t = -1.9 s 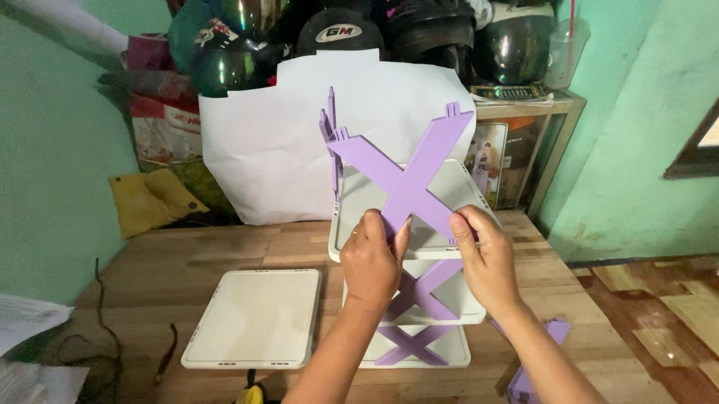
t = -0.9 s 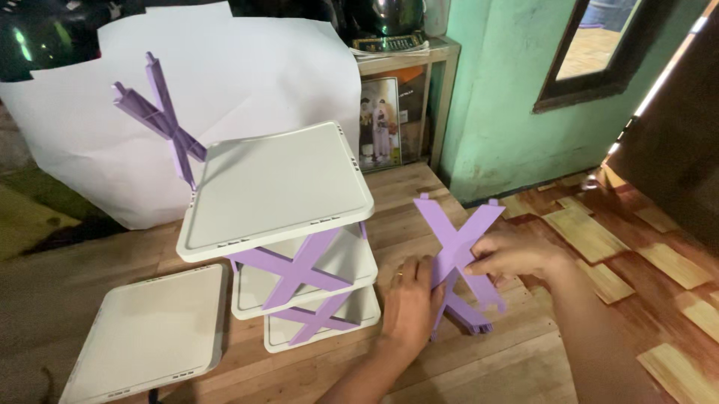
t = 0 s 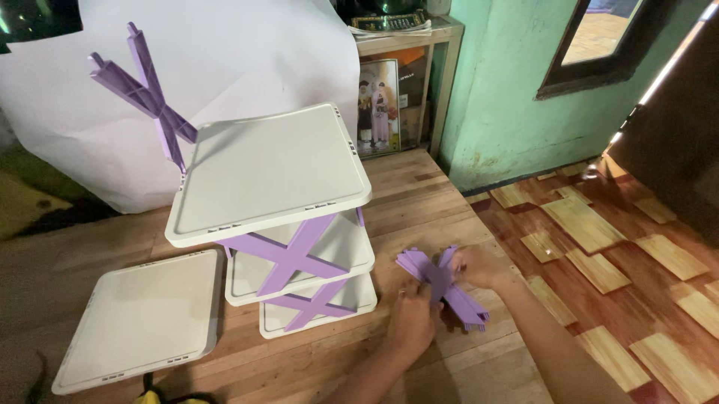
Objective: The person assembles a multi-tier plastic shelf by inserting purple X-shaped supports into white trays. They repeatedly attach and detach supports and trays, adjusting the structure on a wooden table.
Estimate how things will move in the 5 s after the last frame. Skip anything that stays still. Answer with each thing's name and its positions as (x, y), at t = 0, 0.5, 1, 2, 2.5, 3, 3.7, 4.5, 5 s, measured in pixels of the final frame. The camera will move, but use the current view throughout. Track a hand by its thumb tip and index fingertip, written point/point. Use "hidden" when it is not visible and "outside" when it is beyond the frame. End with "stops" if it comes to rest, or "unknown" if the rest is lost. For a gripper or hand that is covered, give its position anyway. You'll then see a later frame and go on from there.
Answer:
left hand: (437, 306)/(428, 288) (389, 241)/(389, 229) (175, 189)/(169, 178) (206, 207)/(189, 208) (205, 207)/(188, 208) (205, 207)/(187, 208) (206, 207)/(188, 208) (241, 220)/(241, 199) (252, 233)/(260, 212)
right hand: (455, 277)/(457, 272) (421, 205)/(417, 196) (351, 199)/(360, 198) (278, 205)/(279, 206) (279, 208)/(283, 208) (281, 210)/(292, 219) (285, 211)/(287, 213) (277, 207)/(290, 209) (290, 214)/(292, 205)

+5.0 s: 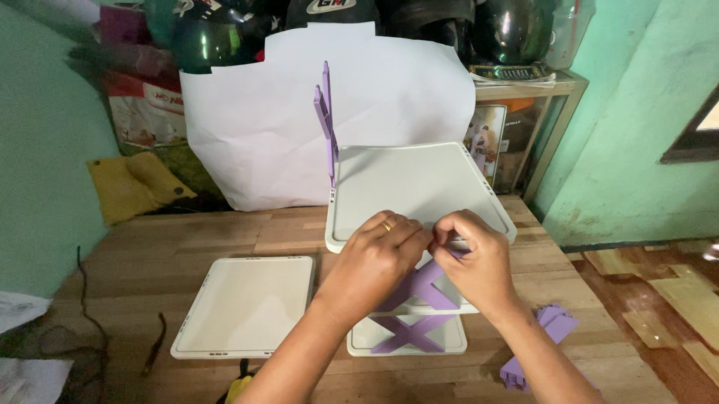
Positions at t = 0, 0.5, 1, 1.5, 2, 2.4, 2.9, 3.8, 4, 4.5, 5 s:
purple X-shaped support: (329, 131) (329, 131) (327, 139) (335, 160) (368, 175) (407, 180) (404, 180) (405, 153) (407, 158) (559, 185) (591, 297)
left hand: (409, 253)/(422, 236) (401, 216)/(408, 215) (346, 192)/(318, 172) (338, 188)/(319, 159) (371, 201)/(336, 198) (393, 219)/(364, 211) (386, 218)/(358, 224) (395, 199)/(362, 202) (399, 202)/(368, 195) (523, 238)/(491, 213) (565, 334)/(549, 302)
right hand: (434, 242)/(442, 235) (415, 245)/(428, 234) (434, 249)/(419, 238) (472, 232)/(467, 223) (475, 209)/(470, 194) (420, 227)/(432, 215) (419, 223)/(426, 216) (432, 202)/(430, 198) (435, 210)/(438, 193) (547, 230)/(571, 205) (578, 337)/(584, 305)

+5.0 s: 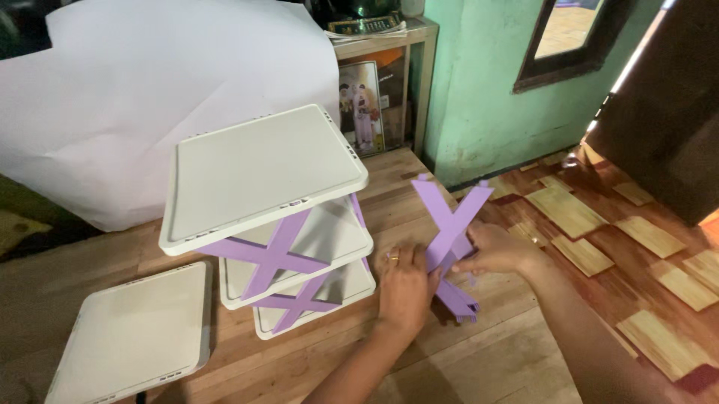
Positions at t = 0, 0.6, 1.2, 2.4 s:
purple X-shaped support: (453, 229) (436, 272) (429, 285) (398, 304)
white and purple tiered shelf: (283, 232) (283, 232) (283, 232) (296, 249)
left hand: (439, 269)/(421, 243) (430, 307)/(413, 288) (406, 263)/(398, 260) (82, 217)/(204, 189)
right hand: (453, 268)/(457, 236) (448, 308)/(454, 288) (416, 266)/(425, 253) (314, 159)/(280, 185)

